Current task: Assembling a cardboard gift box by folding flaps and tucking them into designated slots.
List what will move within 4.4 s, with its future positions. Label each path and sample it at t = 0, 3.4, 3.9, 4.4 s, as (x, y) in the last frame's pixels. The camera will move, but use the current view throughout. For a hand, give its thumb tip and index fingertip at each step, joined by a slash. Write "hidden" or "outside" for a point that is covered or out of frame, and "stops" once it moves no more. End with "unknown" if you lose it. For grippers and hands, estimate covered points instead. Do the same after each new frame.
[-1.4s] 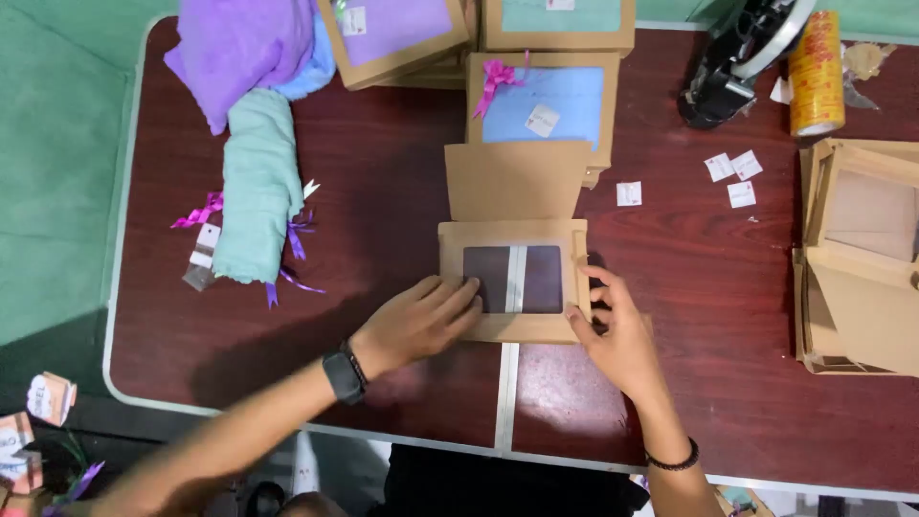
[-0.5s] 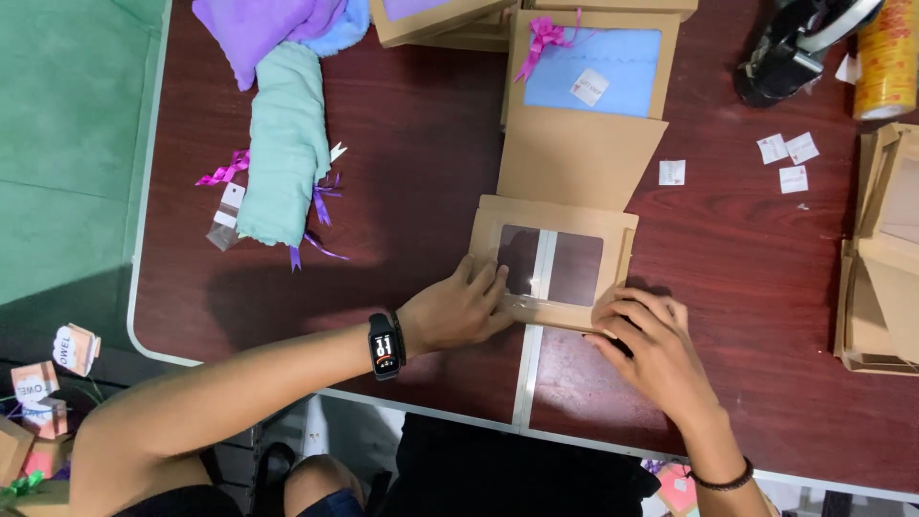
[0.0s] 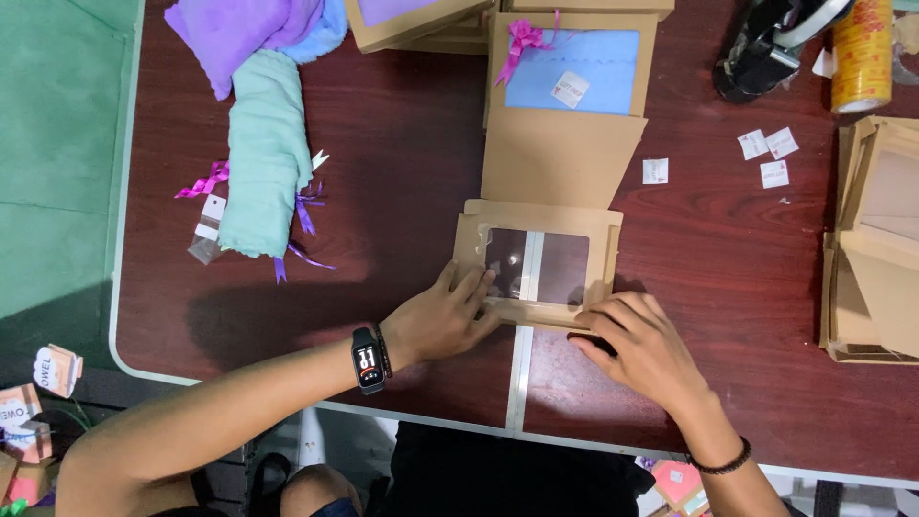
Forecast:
right hand: (577, 341)/(577, 325) (567, 279)/(596, 305) stops

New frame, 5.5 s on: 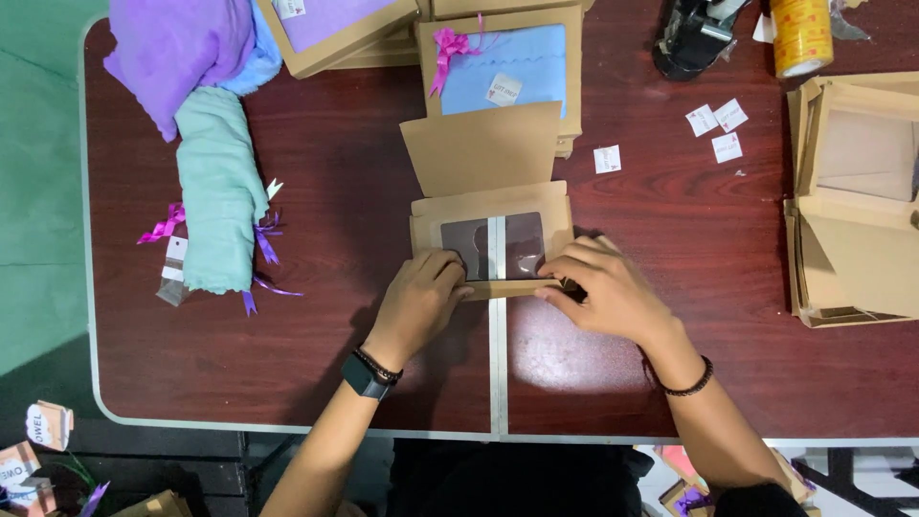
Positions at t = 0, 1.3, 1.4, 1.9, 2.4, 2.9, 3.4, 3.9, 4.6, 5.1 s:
left hand: (466, 288)/(458, 283) (441, 296)/(430, 291) (439, 292)/(428, 287) (453, 292)/(449, 267) (450, 291)/(454, 258) (471, 295)/(461, 266) (463, 295)/(452, 270) stops
right hand: (541, 287)/(544, 277) (547, 277)/(541, 261) (547, 279)/(542, 262) (545, 281)/(539, 261) (539, 285)/(535, 240) (582, 219)/(585, 196) (722, 16)/(718, 24) (736, 16)/(728, 32) (719, 41)/(703, 57) (720, 41)/(716, 43)

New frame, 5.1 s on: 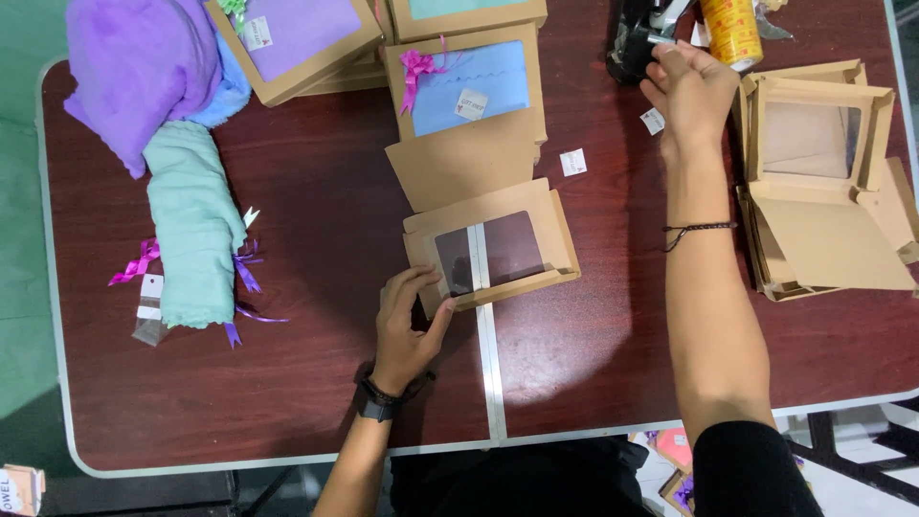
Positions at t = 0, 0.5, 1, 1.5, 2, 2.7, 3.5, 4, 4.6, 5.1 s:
brown cardboard gift box with clear window: (480, 207) (478, 206) (478, 205) (481, 209) (487, 217) (488, 222) (484, 228) (488, 233) (488, 231) (516, 213)
left hand: (451, 300)/(440, 279) (451, 300)/(438, 278) (419, 312)/(434, 288) (423, 316)/(433, 290) (425, 314)/(428, 309) (452, 297)/(434, 282) (471, 311)/(458, 248) (473, 308)/(465, 292) (476, 305)/(475, 297) (490, 305)/(482, 300)
right hand: (662, 45)/(659, 47) (660, 46)/(645, 57) (638, 96)/(632, 101) (560, 262)/(592, 212) (560, 261)/(570, 221) (484, 305)/(500, 264) (489, 305)/(517, 245) (492, 312)/(528, 286) (492, 313)/(526, 298) (504, 306)/(513, 269)

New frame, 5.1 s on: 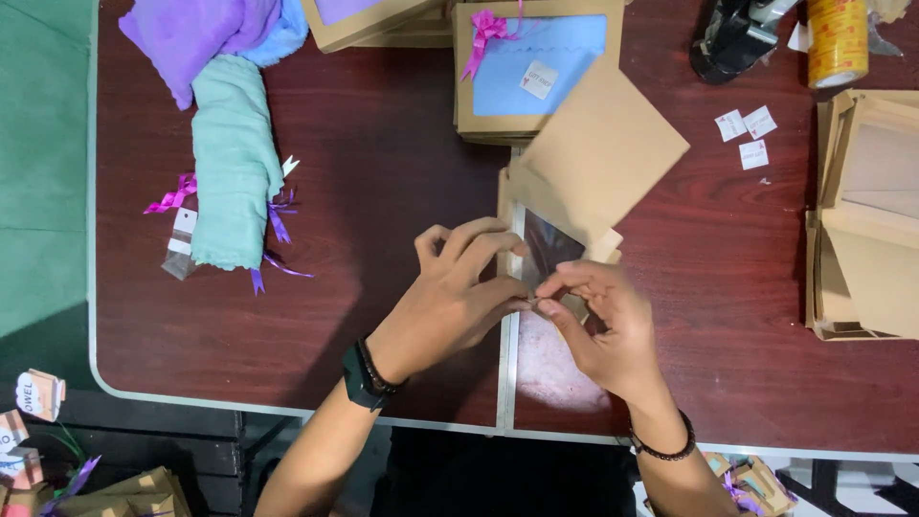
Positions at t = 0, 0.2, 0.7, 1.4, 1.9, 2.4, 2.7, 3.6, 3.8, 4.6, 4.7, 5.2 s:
brown cardboard gift box with clear window: (572, 208) (590, 216) (596, 211) (631, 234) (640, 261) (586, 238) (630, 244) stops
small piece of clear tape: hidden hidden (590, 304) hidden hidden hidden hidden (605, 323) (608, 324) (609, 321) (608, 321) hidden
left hand: (527, 300)/(519, 294) (538, 308)/(529, 302) (578, 289)/(569, 313) (589, 299)/(616, 292) (577, 347)/(586, 259) (573, 352)/(515, 271) (547, 313)/(567, 255) (573, 305)/(597, 274) (576, 307)/(600, 276) stops
right hand: (540, 304)/(557, 267) (570, 309)/(570, 295) (604, 323)/(601, 312) (613, 336)/(628, 311) (592, 342)/(596, 316) (567, 308)/(635, 297) (612, 333)/(675, 311) (616, 329)/(641, 325) stops

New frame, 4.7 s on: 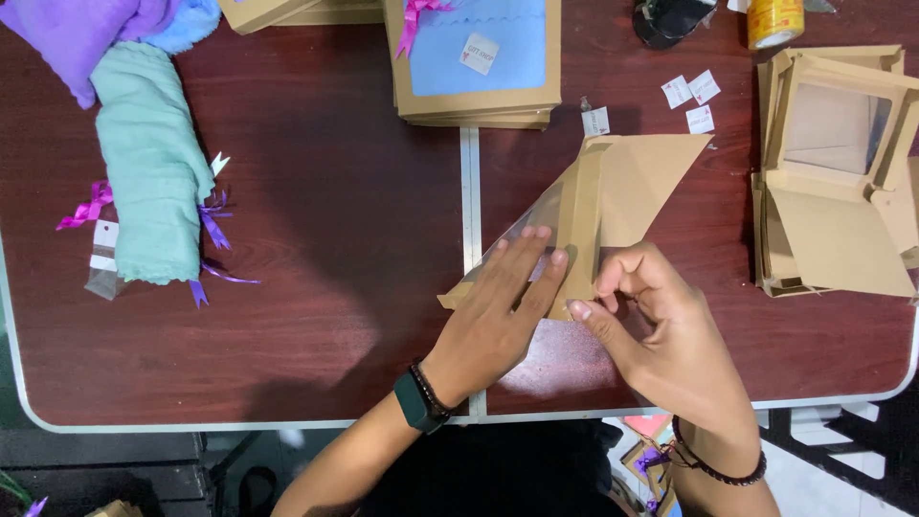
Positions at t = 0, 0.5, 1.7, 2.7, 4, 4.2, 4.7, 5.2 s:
left hand: (546, 291)/(562, 257) (540, 290)/(562, 257) (529, 284)/(556, 251) (524, 282)/(554, 252) stops
right hand: (574, 309)/(603, 300) (575, 311)/(604, 300) (566, 304)/(593, 279) (570, 311)/(570, 311) (570, 306)/(578, 324) stops

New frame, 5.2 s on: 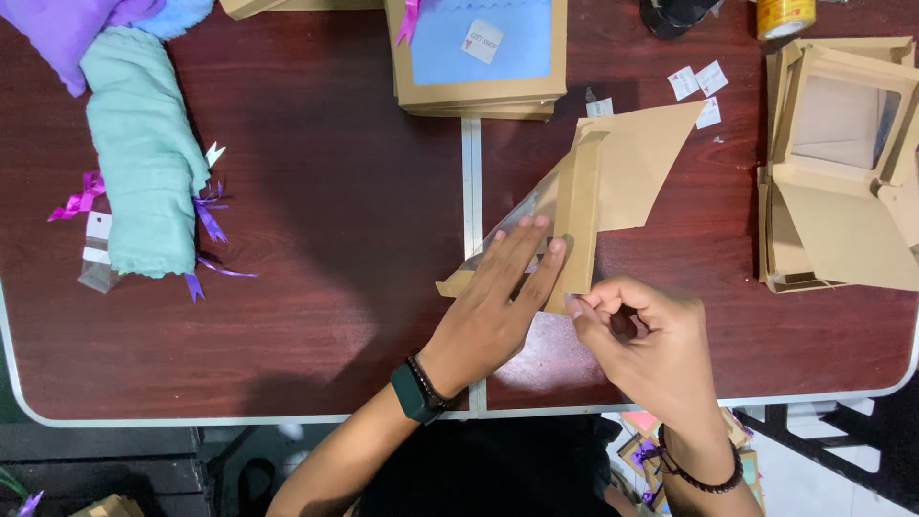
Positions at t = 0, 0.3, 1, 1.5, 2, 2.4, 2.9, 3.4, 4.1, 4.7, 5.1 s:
brown cardboard gift box with clear window: (579, 211) (577, 210) (572, 205) (571, 204) (572, 202) (578, 205) (575, 200) (574, 198) (518, 219) (468, 324) (471, 303)
left hand: (522, 277)/(562, 249) (521, 278)/(561, 248) (502, 278)/(557, 244) (512, 274)/(554, 244) (521, 276)/(555, 242) (525, 277)/(562, 246) (542, 281)/(563, 242) (538, 277)/(557, 236) (414, 216)/(396, 164) (469, 232)/(473, 252) (427, 219)/(439, 213)
right hand: (574, 301)/(586, 323) (572, 302)/(586, 323) (573, 298)/(581, 312) (573, 302)/(585, 286) (571, 300)/(566, 298) (574, 295)/(572, 302) (572, 288)/(570, 303) (556, 288)/(564, 297) (636, 266)/(635, 261) (480, 234)/(496, 183) (530, 206)/(530, 184)

